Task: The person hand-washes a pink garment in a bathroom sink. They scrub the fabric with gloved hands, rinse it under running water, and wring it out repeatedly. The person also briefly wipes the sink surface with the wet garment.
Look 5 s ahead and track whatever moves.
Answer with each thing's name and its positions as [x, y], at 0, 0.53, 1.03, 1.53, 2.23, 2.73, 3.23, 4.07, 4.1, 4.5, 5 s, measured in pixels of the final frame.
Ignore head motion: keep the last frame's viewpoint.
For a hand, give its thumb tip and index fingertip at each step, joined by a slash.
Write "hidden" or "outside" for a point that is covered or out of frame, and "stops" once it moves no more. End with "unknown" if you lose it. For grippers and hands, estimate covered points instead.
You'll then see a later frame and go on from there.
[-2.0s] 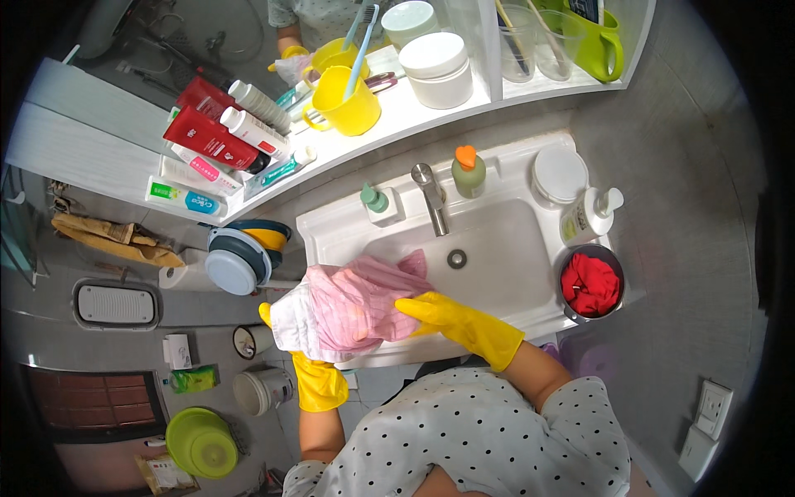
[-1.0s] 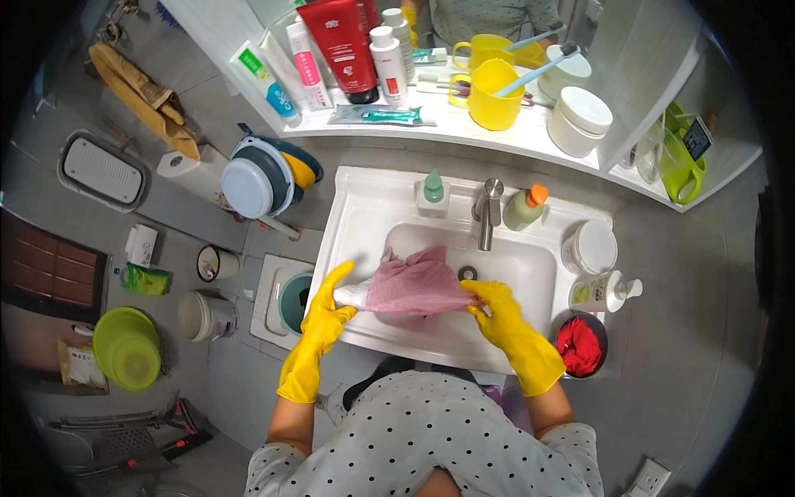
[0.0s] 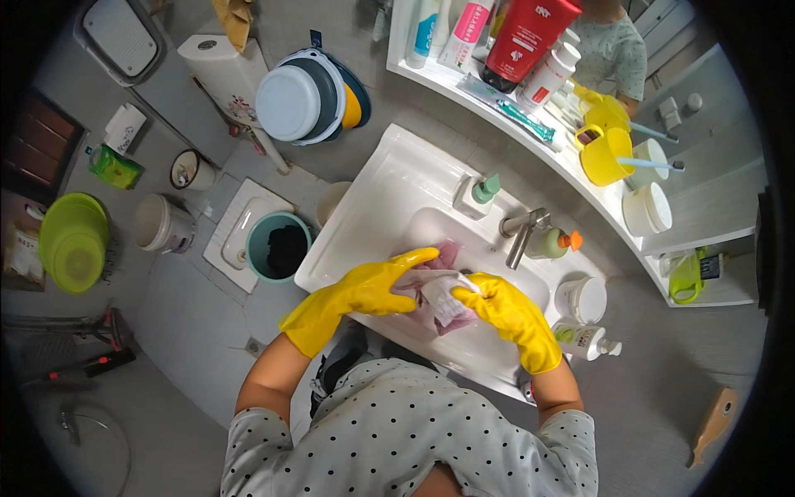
pink garment with white collar: [439, 293] [483, 270] [444, 286] [462, 280] [471, 250] [441, 255] [428, 275] [451, 296] [452, 296] [464, 300] [466, 286]
left hand: [418, 301]/[431, 260] [454, 224]/[449, 229] [430, 262]/[444, 251] [438, 294]/[443, 282] [427, 183]/[447, 172] [372, 129]/[397, 127] [359, 150]/[384, 149] [411, 224]/[399, 217] [419, 234]/[405, 223] [424, 258]/[405, 229] [441, 223]/[440, 204]
right hand: [455, 297]/[451, 300] [542, 273]/[539, 258] [427, 328]/[421, 303] [421, 300]/[431, 270] [473, 322]/[478, 301] [461, 328]/[452, 309] [472, 302]/[450, 291] [493, 295]/[492, 286] [494, 294]/[492, 285] [499, 307]/[515, 291] [489, 313]/[495, 301]

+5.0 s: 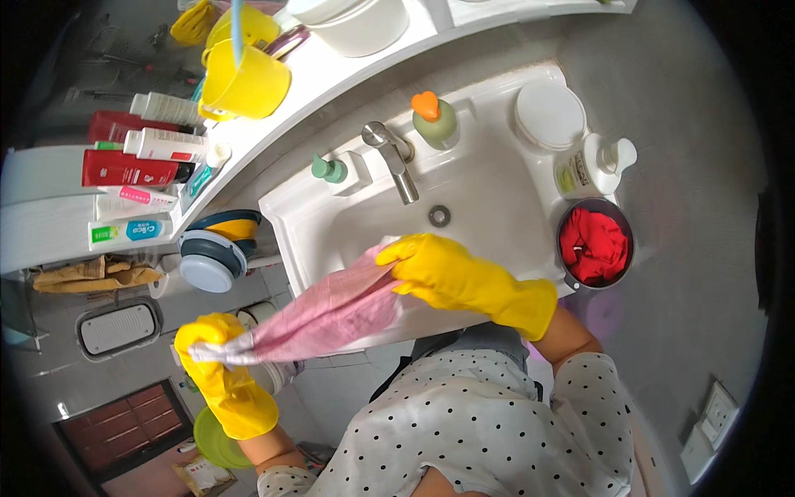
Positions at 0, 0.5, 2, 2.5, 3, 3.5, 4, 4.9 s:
pink garment with white collar: [323, 313] [282, 261] [332, 281] [332, 268] [300, 270] [312, 259] [340, 283] [327, 267]
left hand: [211, 346]/[212, 327] [169, 278]/[172, 258] [328, 370]/[331, 359] [329, 327]/[323, 325] [342, 280]/[355, 260] [320, 247]/[315, 236] [314, 208]/[306, 206] [329, 211]/[320, 213]
right hand: [398, 290]/[392, 275] [392, 203]/[378, 186] [418, 308]/[412, 305] [361, 255]/[364, 247] [327, 249]/[314, 247] [353, 217]/[348, 220] [347, 255]/[365, 250] [331, 286]/[336, 283]

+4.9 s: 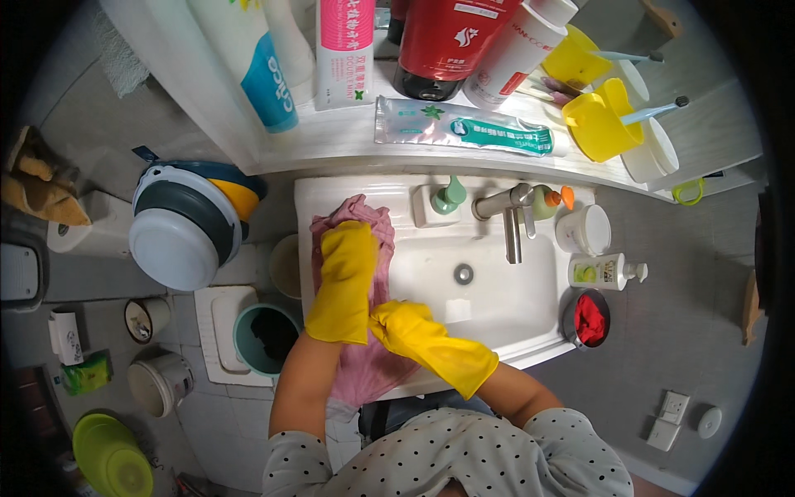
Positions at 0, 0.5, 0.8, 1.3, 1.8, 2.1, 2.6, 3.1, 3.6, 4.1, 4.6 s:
pink garment with white collar: [370, 298] [352, 300] [350, 309] [351, 308] [349, 296] [352, 297] [354, 316] [356, 324] [348, 335] [333, 322] [343, 329]
left hand: [383, 233]/[359, 229] [316, 229]/[310, 217] [313, 228]/[312, 215] [285, 231]/[288, 227] [264, 261]/[236, 246] [235, 246]/[240, 243] [324, 257]/[335, 254] [325, 286]/[333, 271] [321, 279]/[330, 268] [307, 213]/[302, 210] [362, 219]/[361, 188]
right hand: [371, 324]/[374, 321] [369, 339]/[373, 335] [360, 238]/[354, 222] [386, 216]/[398, 219] [414, 253]/[415, 260] [402, 234]/[394, 237] [362, 261]/[339, 229] [369, 280]/[359, 262] [332, 276]/[329, 273] [367, 221]/[354, 221] [361, 198]/[364, 210]

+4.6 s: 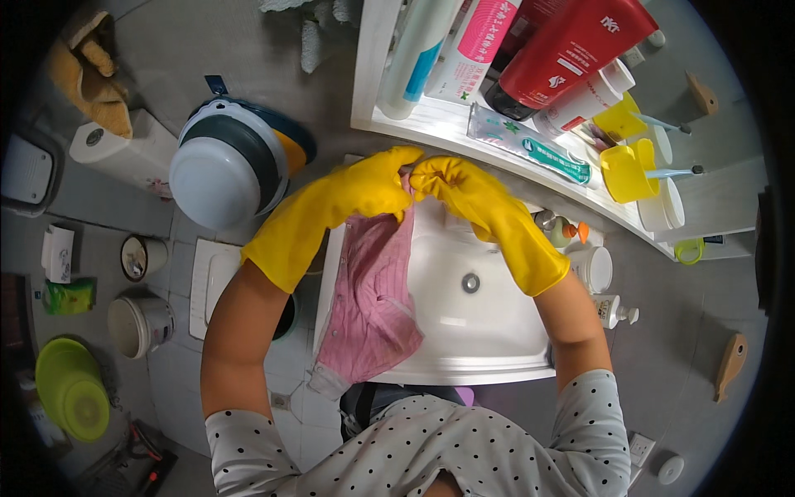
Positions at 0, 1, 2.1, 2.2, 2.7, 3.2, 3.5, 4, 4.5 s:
pink garment with white collar: [373, 296] [373, 292] [375, 288] [377, 287] [389, 274] [373, 268] [375, 256] [365, 266] [358, 254]
left hand: [410, 201]/[414, 175] [358, 182]/[363, 171] [351, 184]/[352, 176] [386, 192]/[385, 184] [387, 283]/[396, 260] [372, 354]/[365, 334] [345, 338]/[344, 325] [318, 342]/[321, 327] [381, 327]/[383, 297]
right hand: [417, 182]/[414, 194] [394, 341]/[400, 330] [400, 294]/[401, 288] [404, 292]/[404, 290] [415, 300]/[412, 297] [420, 307]/[418, 304] [422, 282]/[422, 285] [399, 300]/[397, 302] [446, 332]/[442, 316]

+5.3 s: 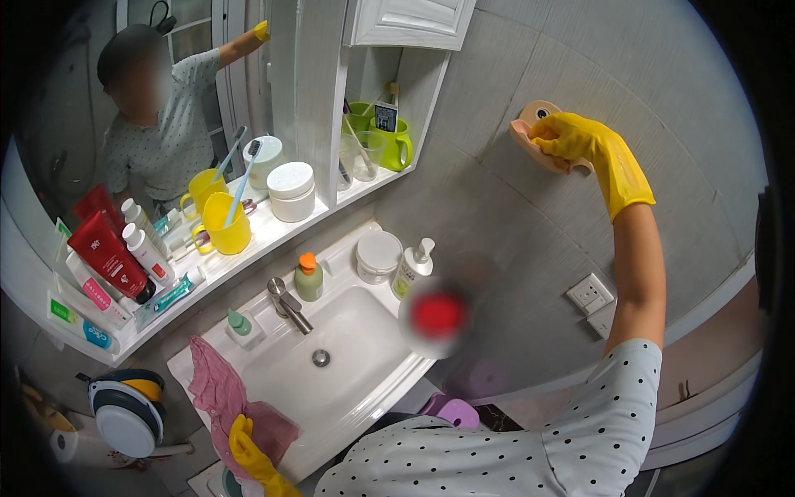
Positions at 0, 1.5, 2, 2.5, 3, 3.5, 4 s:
small peach soap bar: [520, 128] [282, 460] hidden hidden hidden hidden hidden
left hand: [239, 430]/[232, 422] [301, 472]/[304, 458] [277, 418]/[261, 407] [285, 424]/[267, 419] [281, 420]/[262, 415] [276, 419]/[257, 414] [275, 421]/[255, 416]
right hand: [541, 144]/[537, 138] [282, 454]/[277, 451] [271, 419]/[252, 410] [266, 464]/[241, 454] [256, 445]/[246, 442] [251, 438]/[242, 434] [255, 448]/[243, 446]

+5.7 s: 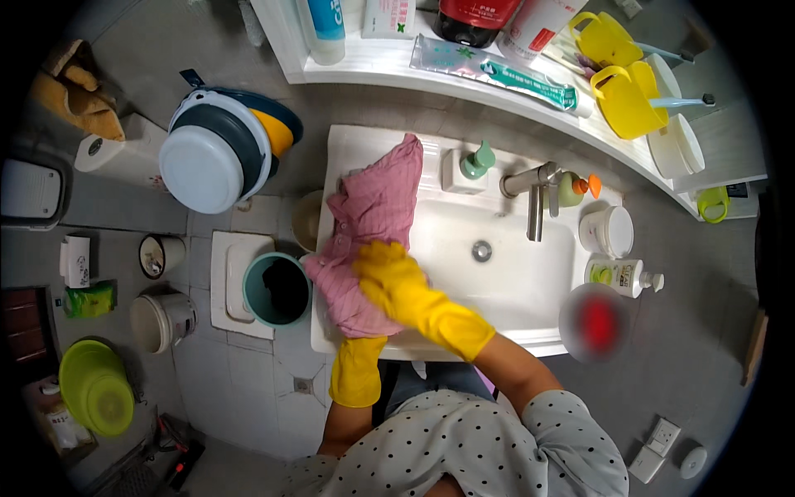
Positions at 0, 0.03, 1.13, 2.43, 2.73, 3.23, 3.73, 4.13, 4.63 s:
pink garment with white collar: [366, 236] [367, 236] [376, 248] [367, 287] [368, 281] [375, 267] [372, 251] [372, 252] [370, 246]
left hand: [325, 275]/[342, 249] [325, 275]/[343, 249] [334, 244]/[362, 224] [334, 374]/[317, 358] [325, 368]/[312, 353] [386, 308]/[384, 301] [382, 299]/[379, 285] [404, 309]/[398, 276] [407, 311]/[403, 275]
right hand: [368, 283]/[360, 264] [366, 283]/[358, 264] [439, 240]/[432, 232] [359, 281]/[345, 271] [374, 248]/[357, 237] [371, 268]/[352, 263] [382, 188]/[363, 182] [363, 236]/[342, 234] [365, 187]/[350, 179]

